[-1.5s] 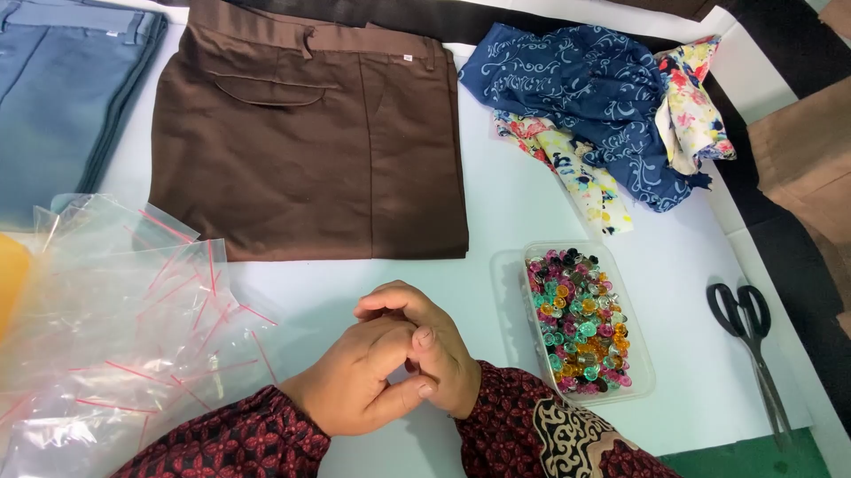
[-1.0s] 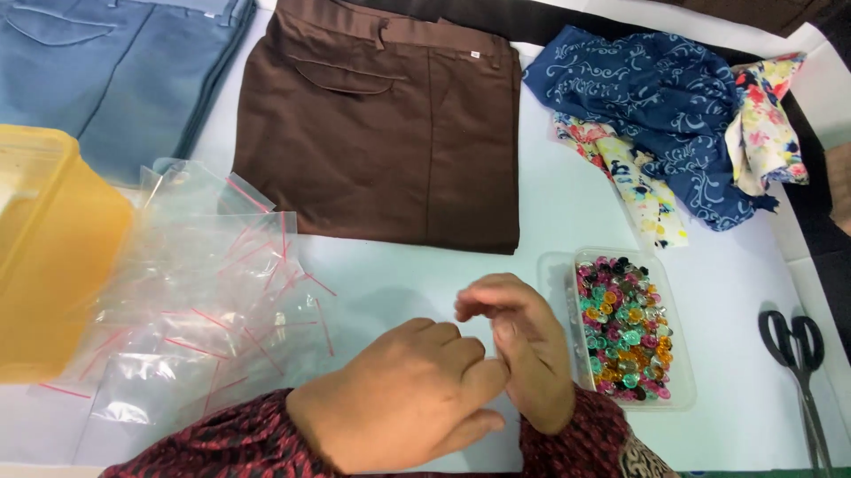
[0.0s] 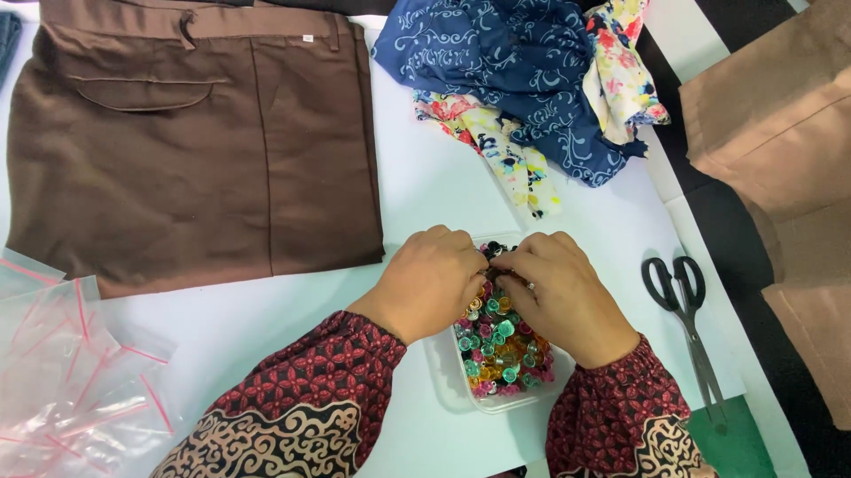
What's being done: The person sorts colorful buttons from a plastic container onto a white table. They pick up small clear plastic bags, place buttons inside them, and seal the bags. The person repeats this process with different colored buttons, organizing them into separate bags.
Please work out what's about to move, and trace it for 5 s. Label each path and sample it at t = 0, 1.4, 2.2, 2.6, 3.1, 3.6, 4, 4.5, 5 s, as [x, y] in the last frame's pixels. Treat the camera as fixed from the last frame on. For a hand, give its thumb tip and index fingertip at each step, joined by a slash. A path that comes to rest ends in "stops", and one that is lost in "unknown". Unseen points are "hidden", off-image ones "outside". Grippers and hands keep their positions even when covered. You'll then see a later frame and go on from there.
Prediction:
silver button: hidden hidden hidden [466, 325] [330, 384] stops
left hand: [477, 278]/[472, 277] [349, 387]/[343, 397] [505, 284]/[506, 272] [460, 326]/[468, 319] [321, 382]/[320, 386] [357, 404]/[359, 373] [469, 380]/[468, 370] [491, 352]/[492, 361] [501, 362]/[503, 364]
right hand: [509, 277]/[497, 266] [393, 401]/[395, 412] [526, 304]/[529, 293] [519, 334]/[525, 327] [368, 398]/[373, 414] [376, 419]/[378, 414] [563, 368]/[559, 352] [534, 363]/[529, 342] [528, 364]/[534, 348]

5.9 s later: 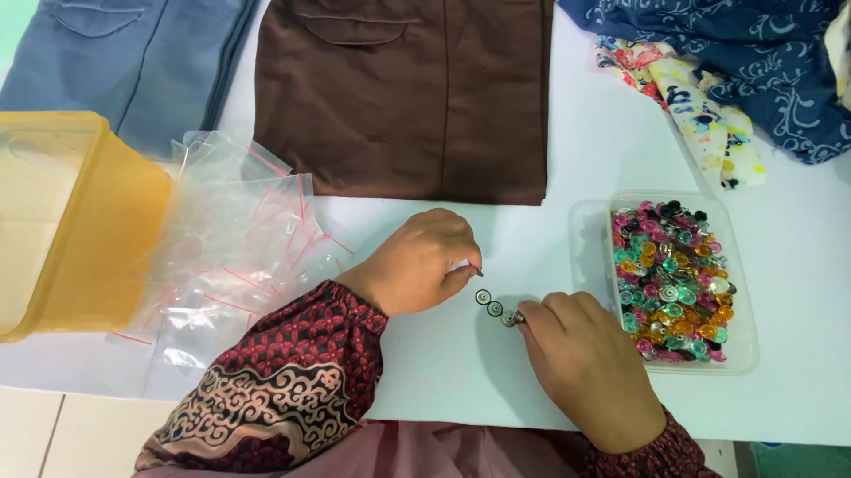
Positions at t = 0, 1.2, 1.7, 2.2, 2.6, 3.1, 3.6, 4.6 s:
silver button: hidden hidden hidden hidden [653, 320] [496, 278] stops
silver button: hidden hidden hidden [669, 248] [589, 285] [464, 288] [470, 297] [470, 297]
silver button: [519, 316] hidden hidden hidden hidden [499, 291] stops
left hand: [470, 266]/[472, 271] [621, 275]/[629, 279] [642, 263]/[658, 278] [656, 267]/[642, 280] [587, 282]/[583, 283] [455, 278]/[446, 286] [456, 274]/[469, 263] [434, 233]/[453, 221]
right hand: [527, 324]/[525, 305] [748, 322]/[736, 304] [689, 323]/[697, 303] [707, 320]/[707, 309] [663, 324]/[666, 314] [509, 274]/[508, 282] [507, 296]/[503, 267] [403, 386]/[405, 361]

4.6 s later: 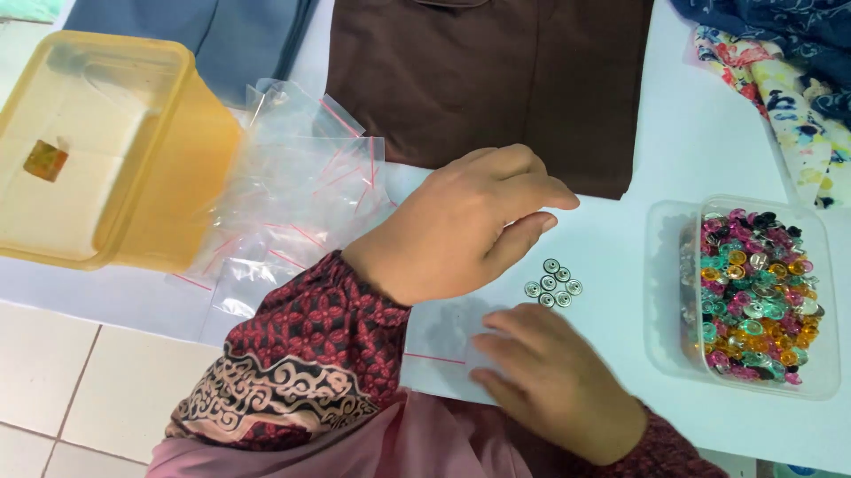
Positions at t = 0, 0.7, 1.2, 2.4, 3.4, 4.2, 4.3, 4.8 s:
small clear zip bag: [436, 335] [471, 270] [537, 158] [549, 164] [531, 177] [542, 187] [528, 175] [527, 174]
left hand: [544, 217]/[569, 207] [462, 126]/[481, 129] [540, 200]/[546, 194] [525, 203]/[538, 179] [521, 192]/[518, 190] [517, 183]/[551, 160] [502, 161]/[525, 128] [505, 164]/[512, 130]
right hand: [472, 370]/[475, 345] [509, 262]/[505, 270] [579, 185]/[575, 179] [546, 205]/[542, 203] [549, 210]/[540, 215] [563, 199]/[563, 202] [565, 199]/[565, 200] [575, 195]/[579, 194]

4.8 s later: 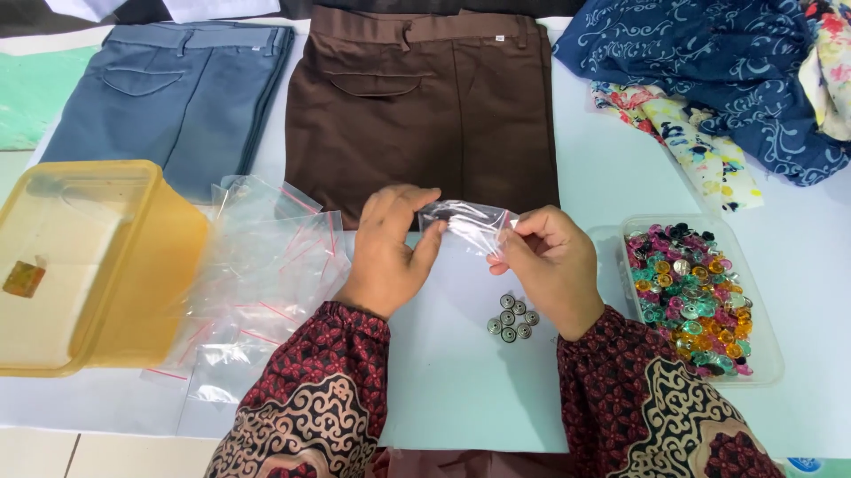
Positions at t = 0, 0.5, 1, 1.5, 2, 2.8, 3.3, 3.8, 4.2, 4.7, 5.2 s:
small clear zip bag: [468, 226] [483, 246] [474, 258] [476, 262] [476, 275] [634, 281] [590, 286] [497, 279] [499, 284] [496, 284] [493, 280]
silver button: hidden hidden hidden hidden hidden hidden [661, 288] [530, 296] [530, 299] [533, 313] [533, 313]
left hand: [441, 221]/[439, 194] [486, 268]/[494, 221] [485, 275]/[486, 218] [480, 272]/[489, 233] [488, 286]/[493, 247] [647, 311]/[654, 259] [615, 320]/[624, 260] [517, 311]/[518, 254] [518, 312]/[519, 257] [516, 311]/[515, 256] [516, 304]/[512, 247]
right hand: [507, 239]/[510, 237] [495, 246]/[495, 243] [487, 252]/[491, 257] [476, 263]/[483, 249] [494, 290]/[505, 252] [678, 278]/[672, 257] [671, 298]/[682, 291] [534, 309]/[537, 318] [527, 314]/[534, 317] [549, 310]/[538, 301] [544, 298]/[533, 286]

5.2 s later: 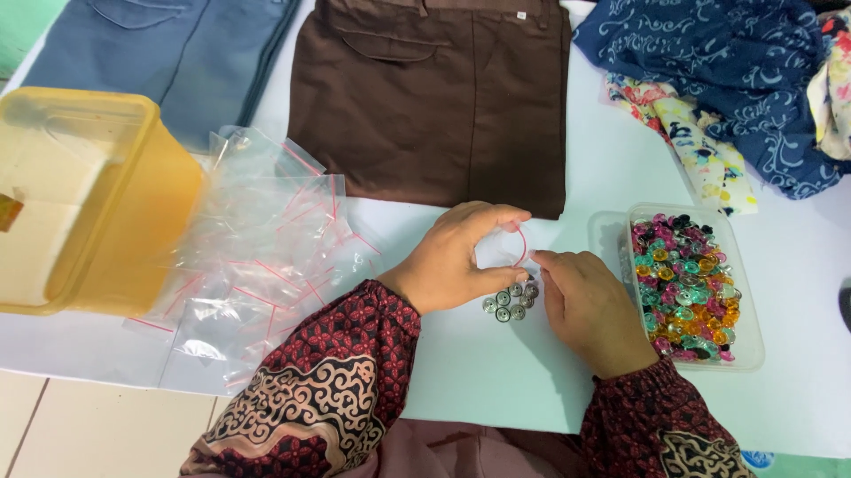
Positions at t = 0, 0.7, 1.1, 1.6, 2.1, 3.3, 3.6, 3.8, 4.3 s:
small clear zip bag: [500, 248] [489, 234] [496, 238] [477, 229] [478, 236] [471, 205] [470, 207] [472, 227] [484, 246]
silver button: [531, 289] [531, 289] [531, 289] [531, 289] [531, 289] [531, 289] [530, 285] [530, 243] [529, 249]
left hand: [521, 274]/[524, 216] [497, 252]/[505, 198] [500, 250]/[512, 206] [503, 256]/[495, 204] [503, 272]/[503, 210] [485, 233]/[490, 180] [483, 233]/[492, 179] [496, 262]/[501, 199] [504, 281]/[515, 218]
right hand: [546, 272]/[536, 260] [501, 261]/[505, 231] [505, 253]/[495, 258] [537, 248]/[527, 234] [543, 281]/[515, 282] [540, 293]/[529, 292] [533, 282]/[535, 290] [540, 250]/[535, 236] [536, 253]/[532, 241]

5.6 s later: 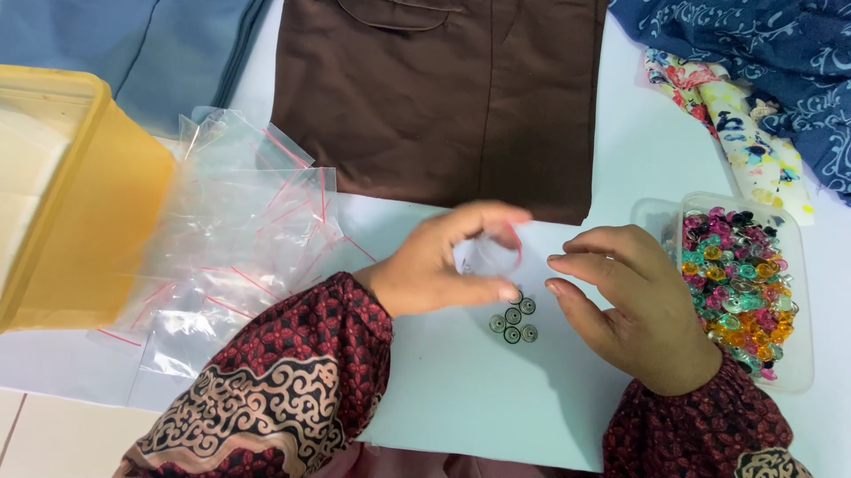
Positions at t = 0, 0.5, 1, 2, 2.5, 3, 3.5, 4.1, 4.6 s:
small clear zip bag: [488, 252] [479, 224] [504, 286] [483, 246] [483, 233] [470, 223] [510, 297] [477, 221] [481, 246]
silver button: [515, 296] [515, 296] [521, 290] [535, 276] hidden hidden hidden hidden hidden
silver button: [527, 305] [527, 307] [541, 285] hidden hidden hidden hidden hidden hidden
silver button: [513, 316] [513, 316] [513, 316] [513, 316] [513, 316] [513, 316] [513, 317] [512, 319] [534, 290]
silver button: [528, 332] [528, 332] [528, 332] [528, 332] [528, 332] [529, 334] [541, 300] hidden hidden
left hand: [512, 295]/[525, 220] [500, 257]/[501, 189] [523, 330]/[543, 255] [509, 289]/[518, 214] [504, 273]/[511, 201] [487, 239]/[498, 182] [523, 345]/[552, 274] [496, 248]/[499, 182] [505, 287]/[516, 215]
right hand: [557, 281]/[555, 259] [524, 315]/[537, 313] [554, 289]/[554, 284] [543, 283]/[537, 273] [544, 309]/[548, 292] [532, 336]/[545, 342] [553, 301]/[552, 293] [523, 323]/[509, 319] [543, 293]/[542, 287]

